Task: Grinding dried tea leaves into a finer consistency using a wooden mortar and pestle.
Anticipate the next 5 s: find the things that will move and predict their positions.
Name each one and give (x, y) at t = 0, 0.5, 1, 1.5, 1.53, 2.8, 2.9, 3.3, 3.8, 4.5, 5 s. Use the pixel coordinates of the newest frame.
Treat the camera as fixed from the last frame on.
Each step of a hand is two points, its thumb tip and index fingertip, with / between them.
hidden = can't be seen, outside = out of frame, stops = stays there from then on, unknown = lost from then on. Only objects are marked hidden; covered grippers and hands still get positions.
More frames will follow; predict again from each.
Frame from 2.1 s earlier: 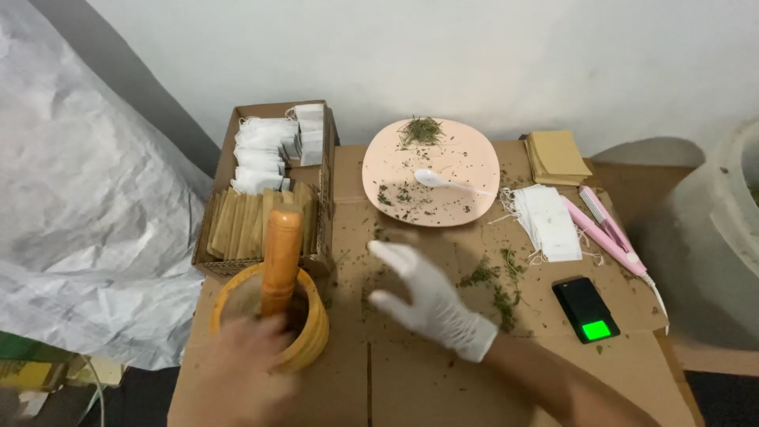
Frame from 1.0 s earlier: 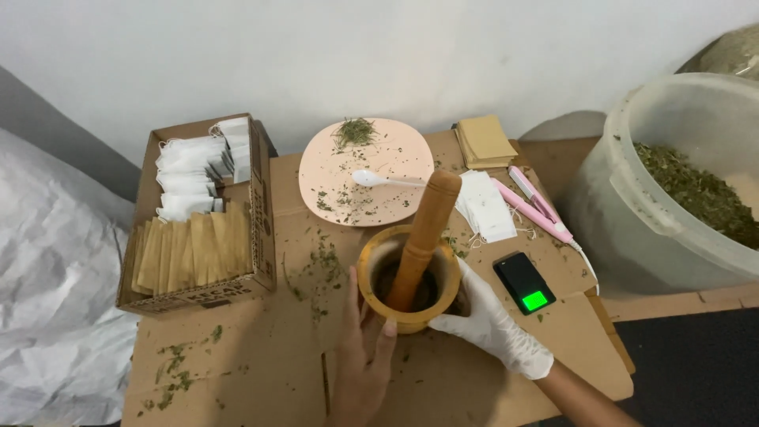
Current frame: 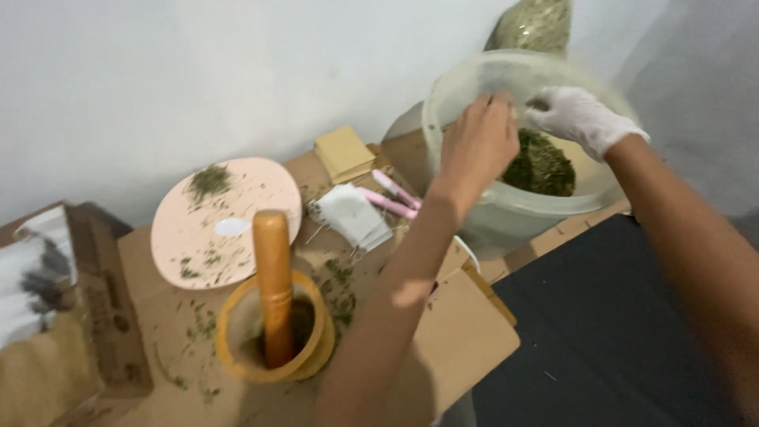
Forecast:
handful of dried tea leaves: hidden hidden hidden hidden hidden (498, 164) (496, 140) (494, 134) (502, 156) (493, 138) (504, 118)
left hand: (509, 118)/(510, 114) (479, 159)/(467, 156) (473, 151)/(464, 153) (475, 155)/(464, 168) (474, 155)/(463, 168) (474, 144)/(463, 155) (478, 135)/(463, 126) (479, 138)/(469, 130) (473, 138)/(465, 136) (473, 134)/(465, 135) (472, 107)/(461, 105)
right hand: (521, 115)/(528, 104) (493, 158)/(483, 144) (471, 167)/(475, 148) (484, 156)/(495, 159) (484, 160)/(493, 163) (488, 183)/(480, 156) (477, 159)/(481, 135) (481, 150)/(480, 133) (493, 165)/(502, 144) (480, 152)/(482, 137) (502, 118)/(500, 111)

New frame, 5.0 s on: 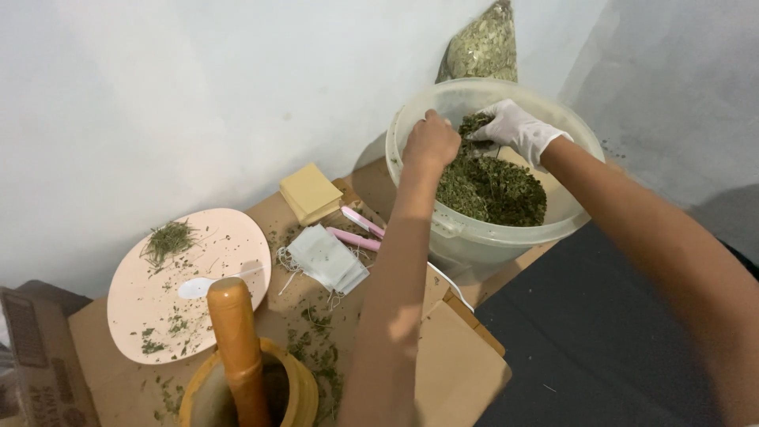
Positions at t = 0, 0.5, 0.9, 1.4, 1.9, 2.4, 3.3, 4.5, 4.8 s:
wooden pestle: (238, 352) (238, 352) (238, 352) (238, 352) (238, 352) (238, 352) outside (243, 364) (243, 364)
handful of dried tea leaves: (476, 129) (490, 101) (487, 107) (469, 105) (286, 267) (275, 337) (243, 389) hidden hidden
left hand: (444, 121)/(433, 119) (432, 87)/(444, 107) (429, 96)/(463, 98) (387, 92)/(441, 80) (184, 283)/(234, 244) (185, 324)/(214, 291) outside/(136, 419) (337, 293)/(248, 241) (474, 120)/(455, 84)
right hand: (473, 129)/(471, 123) (477, 103)/(482, 91) (475, 106)/(480, 91) (460, 106)/(460, 91) (283, 278)/(254, 246) (260, 351)/(246, 329) outside/(214, 414) (392, 162)/(401, 172) (459, 143)/(458, 140)

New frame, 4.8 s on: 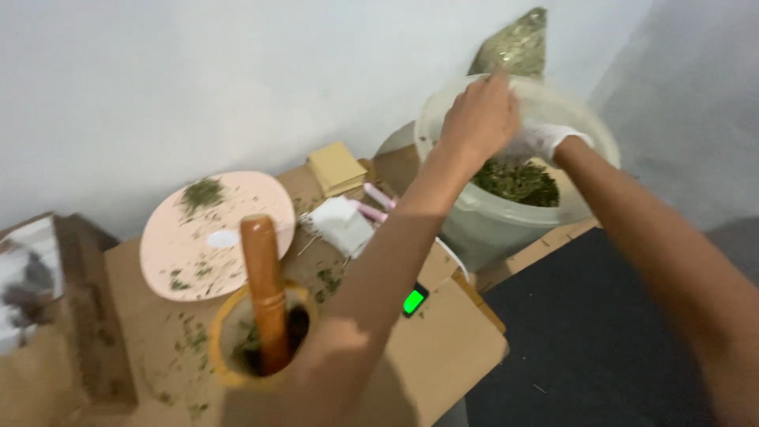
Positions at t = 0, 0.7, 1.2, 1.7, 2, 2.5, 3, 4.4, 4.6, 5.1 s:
wooden pestle: (266, 293) (266, 293) (266, 293) (266, 293) (266, 293) (266, 293) (266, 293) (274, 270) (261, 280) (238, 317)
handful of dried tea leaves: hidden hidden hidden (512, 158) (516, 140) (519, 114) (517, 107) (311, 231) (306, 256) (291, 283)
left hand: (512, 95)/(501, 62) (495, 151)/(474, 133) (505, 145)/(488, 126) (502, 136)/(484, 123) (492, 124)/(475, 117) (490, 92)/(482, 113) (486, 92)/(488, 113) (279, 230)/(283, 221) (266, 258)/(262, 242) (252, 327)/(213, 299)
right hand: (495, 120)/(495, 118) (474, 199)/(463, 202) (499, 213)/(482, 202) (483, 172)/(485, 164) (496, 155)/(495, 145) (497, 123)/(502, 115) (507, 111)/(509, 102) (304, 243)/(289, 228) (287, 278)/(275, 264) (282, 316)/(283, 299)

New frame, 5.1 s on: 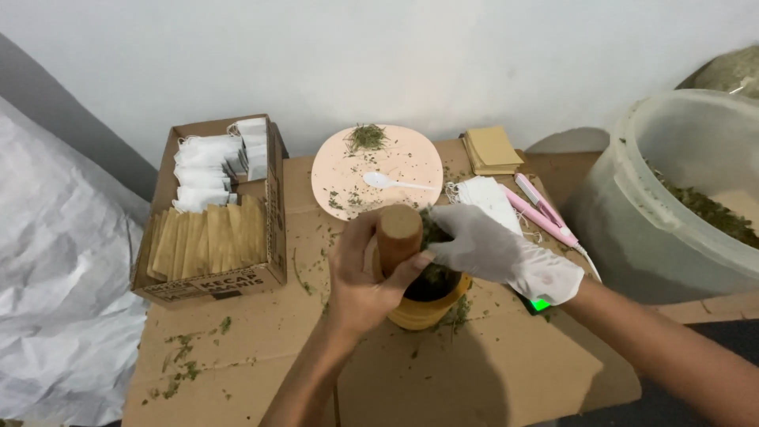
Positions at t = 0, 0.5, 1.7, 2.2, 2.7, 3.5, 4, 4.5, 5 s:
wooden mortar: (425, 287) (425, 287) (407, 276) (394, 251) (397, 248) (399, 251) (397, 250) (398, 251) (401, 245)
wooden pestle: (400, 246) (427, 242) (435, 260) (459, 223) (455, 219) (435, 223) (428, 217) (422, 213) (431, 204)
left hand: (432, 252)/(400, 219) (472, 261)/(433, 206) (412, 314)/(387, 219) (401, 287)/(366, 212) (404, 288)/(376, 213) (404, 297)/(365, 214) (404, 297)/(361, 210) (406, 295)/(370, 207) (404, 296)/(354, 198)
right hand: (420, 261)/(422, 248) (441, 225)/(443, 241) (384, 247)/(401, 248) (419, 208)/(435, 195) (416, 191)/(431, 191) (400, 207)/(407, 201) (388, 207)/(399, 200) (389, 221)/(399, 185) (409, 216)/(401, 177)

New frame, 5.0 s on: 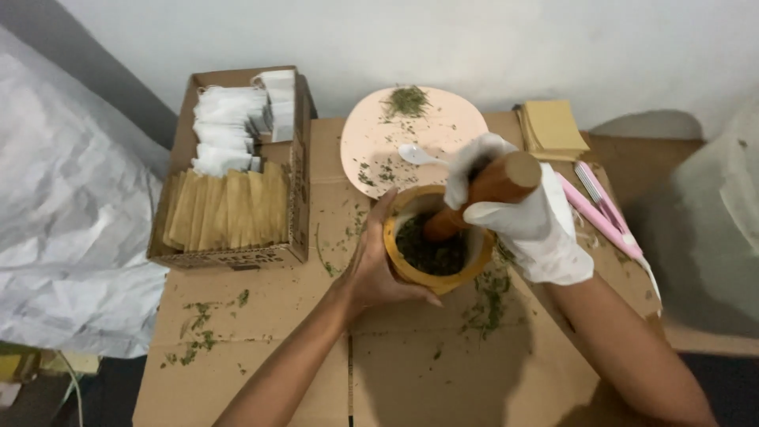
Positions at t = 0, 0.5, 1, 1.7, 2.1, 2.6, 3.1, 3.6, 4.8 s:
wooden pestle: (479, 199) (469, 224) (476, 210) (487, 231) (482, 216) (494, 228) (476, 228) (477, 214) (505, 196)
left hand: (436, 304)/(392, 185) (442, 303)/(413, 212) (440, 309)/(411, 217) (441, 303)/(413, 208) (435, 301)/(407, 210) (436, 302)/(409, 212) (439, 302)/(411, 213) (437, 304)/(408, 211) (409, 279)/(422, 214)
right hand: (458, 222)/(453, 171) (440, 217)/(448, 224) (463, 183)/(468, 187) (452, 216)/(458, 226) (453, 204)/(466, 221) (432, 231)/(439, 218) (437, 226)/(451, 232) (432, 210)/(445, 218) (477, 172)/(487, 186)

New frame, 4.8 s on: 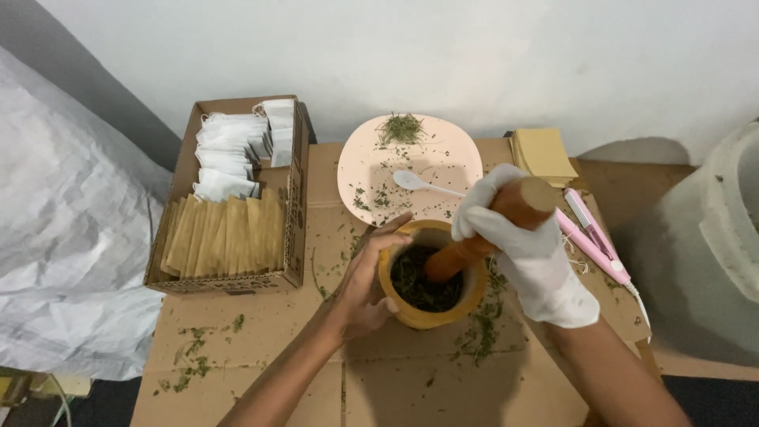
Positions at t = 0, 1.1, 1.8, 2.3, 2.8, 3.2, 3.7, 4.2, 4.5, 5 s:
wooden pestle: (487, 231) (475, 252) (461, 254) (460, 269) (463, 250) (476, 270) (465, 274) (460, 281) (472, 259) (470, 270)
left hand: (398, 309)/(411, 243) (435, 335)/(405, 234) (431, 333)/(403, 236) stops
right hand: (461, 209)/(470, 221) (445, 254)/(456, 249) (420, 264)/(430, 254) (425, 255)/(443, 262) (414, 244)/(429, 247) (426, 274)/(446, 272) (417, 266)/(433, 268) (417, 280)/(455, 250) (432, 251)/(442, 252) (431, 266)/(445, 271)

